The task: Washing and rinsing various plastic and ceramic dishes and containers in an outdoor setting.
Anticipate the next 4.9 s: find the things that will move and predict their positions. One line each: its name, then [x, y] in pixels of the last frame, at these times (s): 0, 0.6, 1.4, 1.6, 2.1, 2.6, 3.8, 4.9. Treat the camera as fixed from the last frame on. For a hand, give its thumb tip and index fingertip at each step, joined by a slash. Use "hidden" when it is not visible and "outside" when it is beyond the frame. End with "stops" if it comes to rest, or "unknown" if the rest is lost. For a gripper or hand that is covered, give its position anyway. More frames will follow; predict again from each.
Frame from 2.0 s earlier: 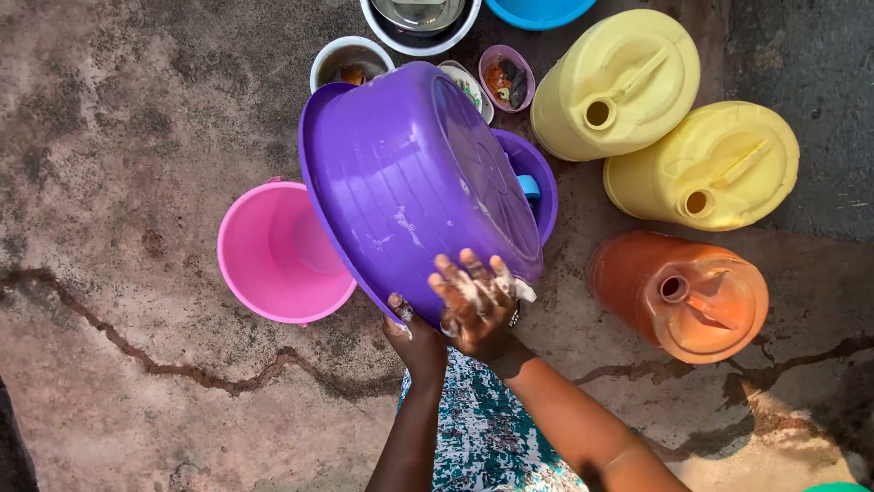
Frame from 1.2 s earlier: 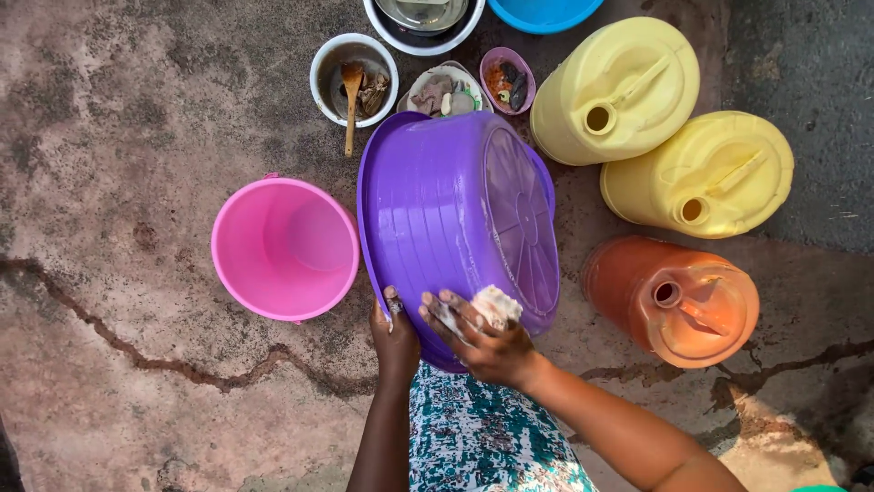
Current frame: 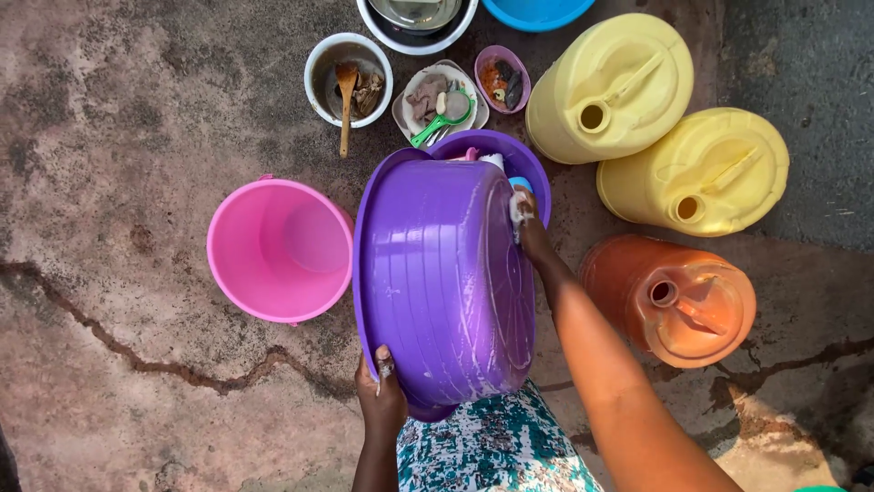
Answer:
large purple plastic basin: [444, 280] [450, 256] [479, 217] [493, 204] [501, 219] [489, 220] [487, 235] [506, 236]
pale yellow jerrycan with label: [610, 89] [610, 89] [610, 89] [610, 89] [637, 44] [583, 87] [565, 123] [588, 111]
left hand: [384, 354]/[397, 344] [485, 340]/[493, 335] [463, 284]/[448, 274] [475, 272]/[449, 264] [515, 285]/[476, 288] [509, 287]/[466, 292] [524, 289]/[480, 303] [524, 307]/[504, 308]
right hand: [527, 196]/[513, 186] [542, 278]/[550, 262] [606, 225]/[621, 208] [633, 170]/[638, 158] [645, 132]/[642, 131] [601, 165]/[608, 160] [564, 191]/[571, 188] [595, 158]/[609, 144]

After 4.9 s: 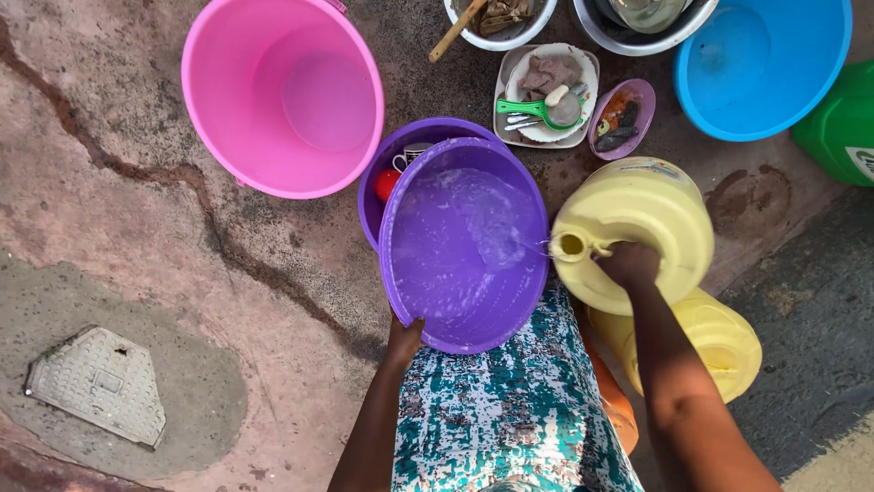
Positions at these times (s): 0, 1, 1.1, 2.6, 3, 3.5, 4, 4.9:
large purple plastic basin: [463, 245] [448, 248] [452, 247] [451, 148] [448, 147] [451, 167] [474, 188] [497, 264]
pale yellow jerrycan with label: [632, 235] [684, 190] stops
left hand: [420, 318]/[404, 299] [344, 275]/[341, 260] [345, 270]/[347, 260] [335, 213]/[339, 198] [318, 213]/[326, 205] [336, 210]/[343, 194] [351, 213]/[354, 181] [430, 153]/[425, 164]
right hand: [591, 258]/[611, 257] [531, 312]/[548, 298] [537, 318]/[560, 295] [352, 214]/[345, 201] [498, 144]/[493, 134] [349, 214]/[346, 204] [473, 299]/[501, 287] [452, 359]/[531, 343]

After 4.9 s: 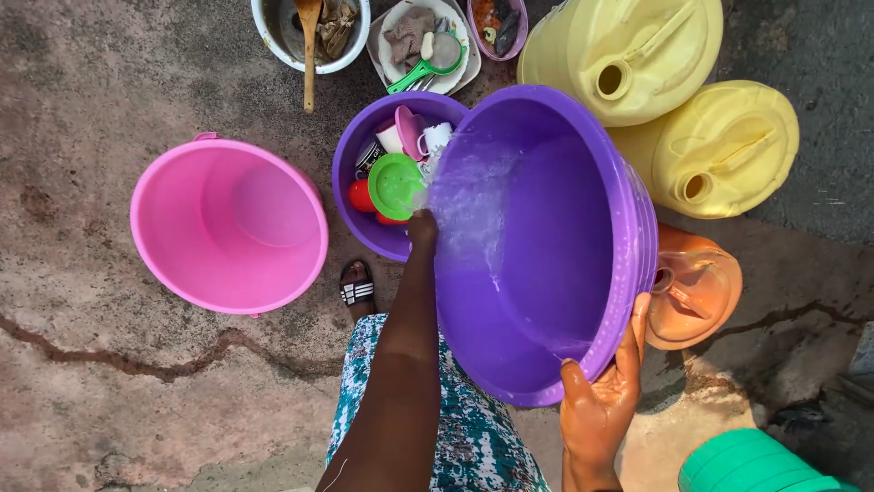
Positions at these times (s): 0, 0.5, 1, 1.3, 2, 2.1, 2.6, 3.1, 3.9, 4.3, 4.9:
large purple plastic basin: [542, 246] [509, 243] [418, 238] [431, 235] [427, 245] [429, 243] [448, 249] [435, 240] [428, 252] [455, 269] [474, 288]
left hand: [424, 205]/[427, 215] [397, 250]/[379, 200] [338, 310]/[302, 261] [362, 353]/[362, 333] [390, 348]/[378, 316] [390, 347]/[373, 316] [399, 364]/[383, 333] [397, 357]/[363, 320] [401, 342]/[386, 321] [426, 315]/[385, 299] [396, 291]/[378, 259]
right hand: [565, 363]/[613, 302] [591, 323]/[610, 287] [503, 290]/[514, 262] [512, 253]/[545, 225] [399, 304]/[381, 320] [378, 305]/[348, 297] [454, 150]/[452, 144] [447, 320]/[442, 330] [435, 373]/[417, 324] [475, 301]/[464, 287] [452, 253]/[441, 249]

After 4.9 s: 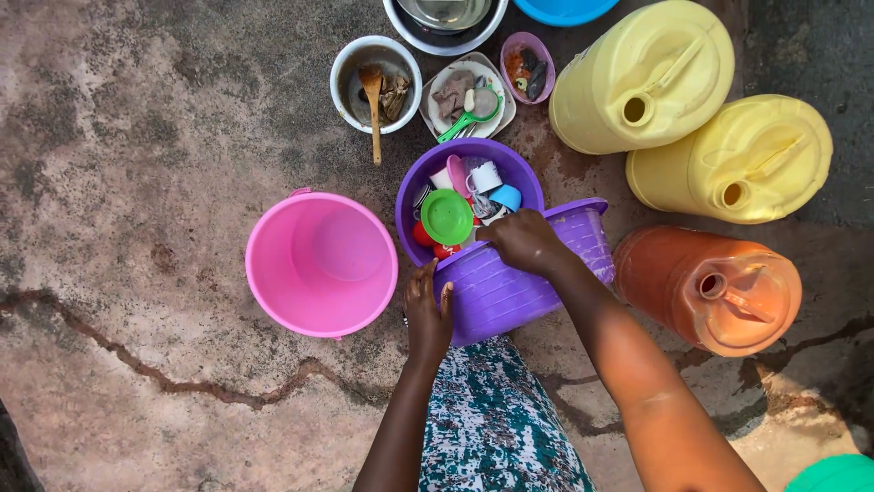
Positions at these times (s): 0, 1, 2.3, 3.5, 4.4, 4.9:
large purple plastic basin: [519, 276] [505, 271] [503, 214] [515, 181] [533, 48] outside
pink plastic bucket: [322, 264] [322, 264] [300, 261] [235, 295] [459, 276] [579, 190]
left hand: [451, 284]/[432, 259] [427, 290]/[425, 285] [352, 290]/[356, 284] [348, 382]/[353, 371] [422, 383]/[427, 378] [494, 341]/[494, 336]
right hand: [496, 247]/[486, 246] [541, 255]/[537, 257] [536, 291]/[523, 286] [527, 271]/[520, 260] [553, 156]/[543, 142] [591, 81]/[588, 56]

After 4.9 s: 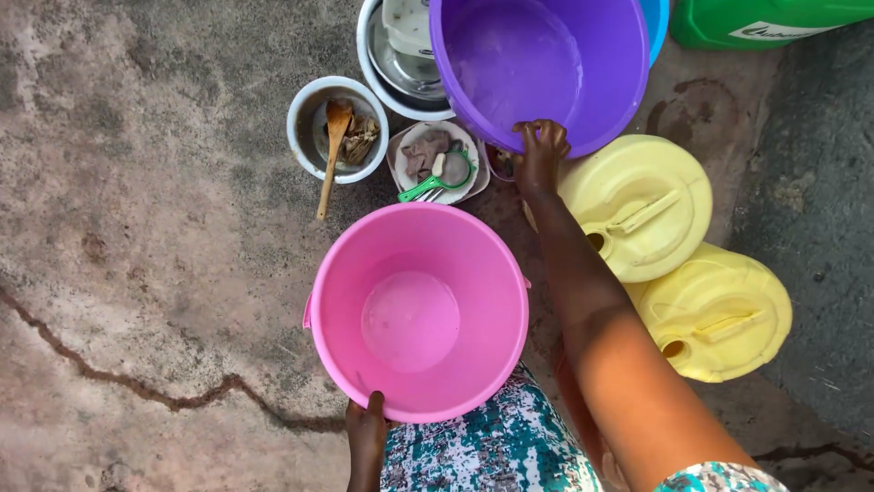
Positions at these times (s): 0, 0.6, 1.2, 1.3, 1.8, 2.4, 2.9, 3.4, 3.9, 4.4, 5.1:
large purple plastic basin: [539, 57] [552, 90] stops
pink plastic bucket: [419, 312] [472, 314] [556, 331] [551, 324] [539, 313] [493, 318] [482, 324] [484, 342] [479, 348] stops
pale yellow jerrycan with label: [628, 208] [617, 199] [618, 187] [617, 182] [620, 173] [611, 177] [564, 211] [562, 213] [556, 218] stops
left hand: [378, 397]/[384, 390] [438, 370]/[405, 344] [493, 370]/[474, 348] [488, 371]/[475, 355] [480, 363]/[464, 347] [482, 355]/[450, 342] [486, 368]/[454, 356] [491, 371]/[459, 359] [490, 374]/[453, 366] [494, 369]/[483, 377] [491, 368]/[489, 370]
right hand: [520, 156]/[518, 131] [606, 214]/[611, 212] [609, 196]/[617, 196] [607, 197]/[615, 196] [608, 189]/[615, 188] [600, 209]/[605, 206] [558, 265]/[562, 271] [550, 289]/[554, 289] [546, 288]/[550, 286] [535, 293]/[538, 290] [536, 291]/[539, 289]

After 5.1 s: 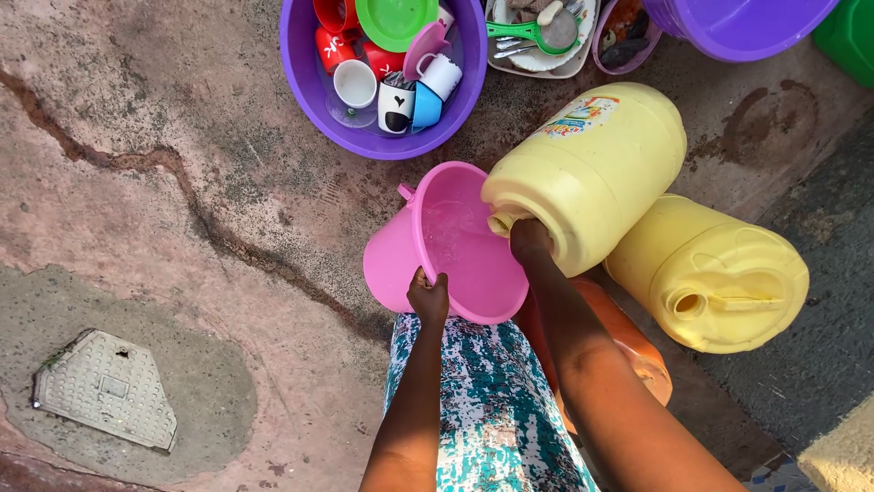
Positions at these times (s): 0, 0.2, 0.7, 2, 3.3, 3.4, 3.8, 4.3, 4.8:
large purple plastic basin: [744, 22] [744, 22] [744, 22] [744, 22] outside outside outside outside outside
pink plastic bucket: [449, 243] [451, 245] [451, 244] [456, 245] [479, 96] [464, 81] [408, 91] [424, 69] [508, 29]
pale yellow jerrycan with label: [584, 178] [586, 180] [585, 181] [588, 176] [785, 21] stops
left hand: [443, 275]/[440, 275] [444, 274]/[440, 270] [442, 274]/[438, 274] [446, 278]/[441, 269] [410, 148]/[413, 135] [393, 145]/[396, 138] [338, 138]/[340, 126] [353, 116]/[354, 100] [423, 76]/[426, 70]
right hand: [518, 237]/[520, 237] [517, 240]/[521, 240] [518, 241]/[523, 241] [524, 233]/[528, 231] [655, 14]/[664, 14] [665, 10]/[667, 2] outside outside [818, 79]/outside

